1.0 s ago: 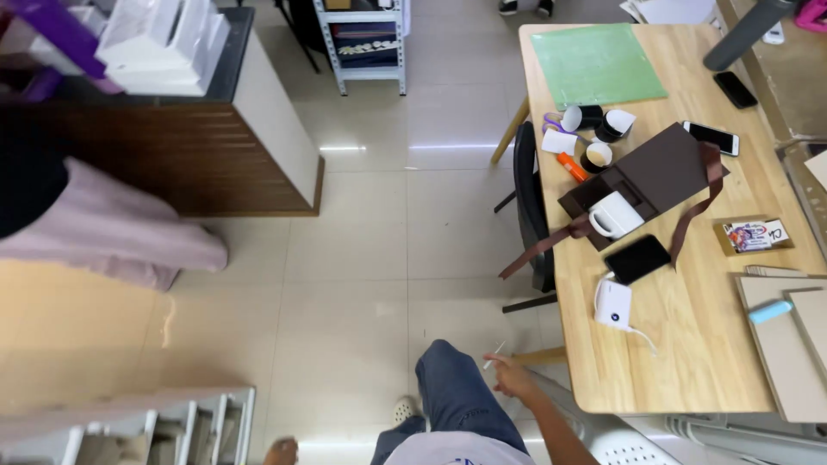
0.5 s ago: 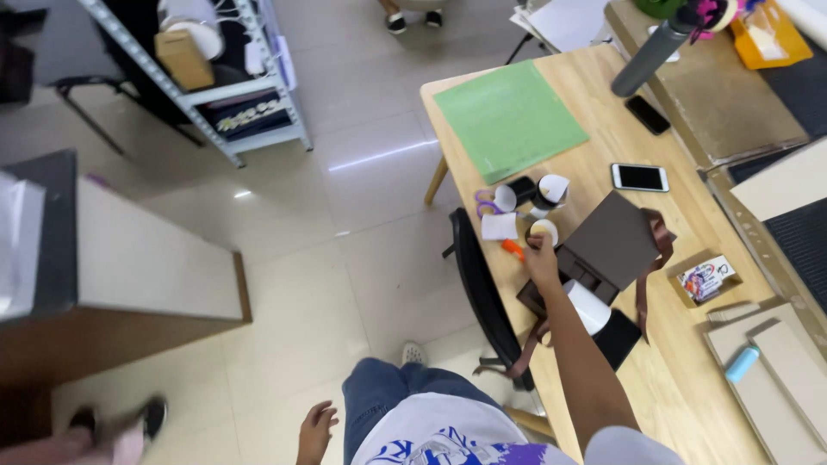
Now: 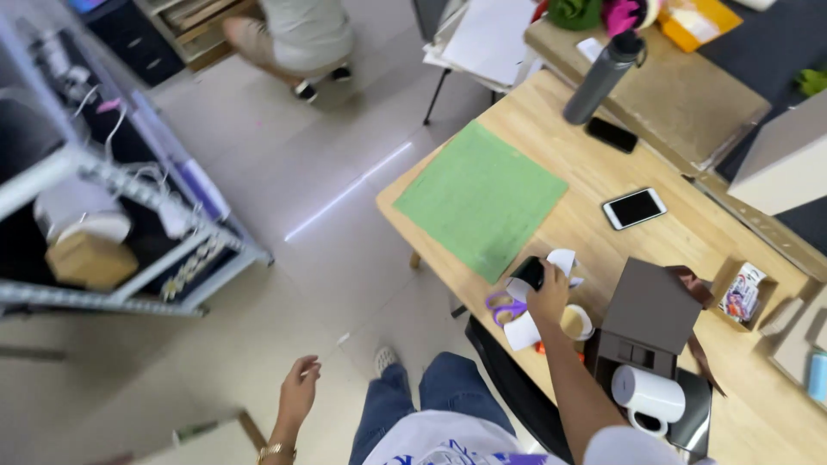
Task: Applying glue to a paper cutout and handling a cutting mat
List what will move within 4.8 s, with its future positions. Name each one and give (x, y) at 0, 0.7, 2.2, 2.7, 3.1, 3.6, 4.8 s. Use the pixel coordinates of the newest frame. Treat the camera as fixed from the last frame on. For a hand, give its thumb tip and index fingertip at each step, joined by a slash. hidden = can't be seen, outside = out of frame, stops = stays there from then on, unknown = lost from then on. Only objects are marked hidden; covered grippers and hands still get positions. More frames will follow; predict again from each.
green cutting mat: (481, 199) (477, 196) (499, 117) (498, 132) (494, 100) (504, 116) (476, 137)
curled black and white paper strip: (525, 278) (574, 306) (534, 290) stops
left hand: (316, 365)/(319, 356) (419, 204)/(407, 176) (396, 85)/(416, 85) (400, 91)/(419, 92) (393, 70)/(413, 62) (405, 56)/(431, 28) (461, 120)/(473, 120)
right hand: (539, 291)/(541, 258) (564, 303)/(610, 313) (496, 186)/(506, 187) (498, 195)/(506, 195) (499, 184)/(496, 182) (491, 181)/(499, 179) (473, 126)/(473, 122)

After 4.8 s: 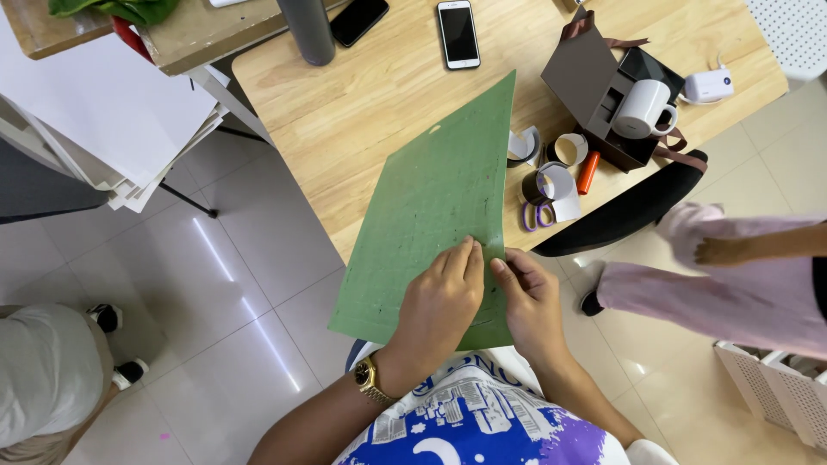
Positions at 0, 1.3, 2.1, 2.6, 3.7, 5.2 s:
green cutting mat: (433, 226) (371, 218) (375, 218) (376, 213) (394, 220) (390, 200)
left hand: (468, 265)/(476, 249) (411, 266)/(402, 247) (418, 276)/(412, 252) (405, 282)/(396, 258) (390, 299)/(366, 306) (489, 222)/(514, 242)
right hand: (492, 254)/(480, 249) (452, 180)/(454, 168) (473, 77)/(464, 54) (472, 87)/(477, 51) (477, 213)/(475, 200) (547, 150)/(535, 136)

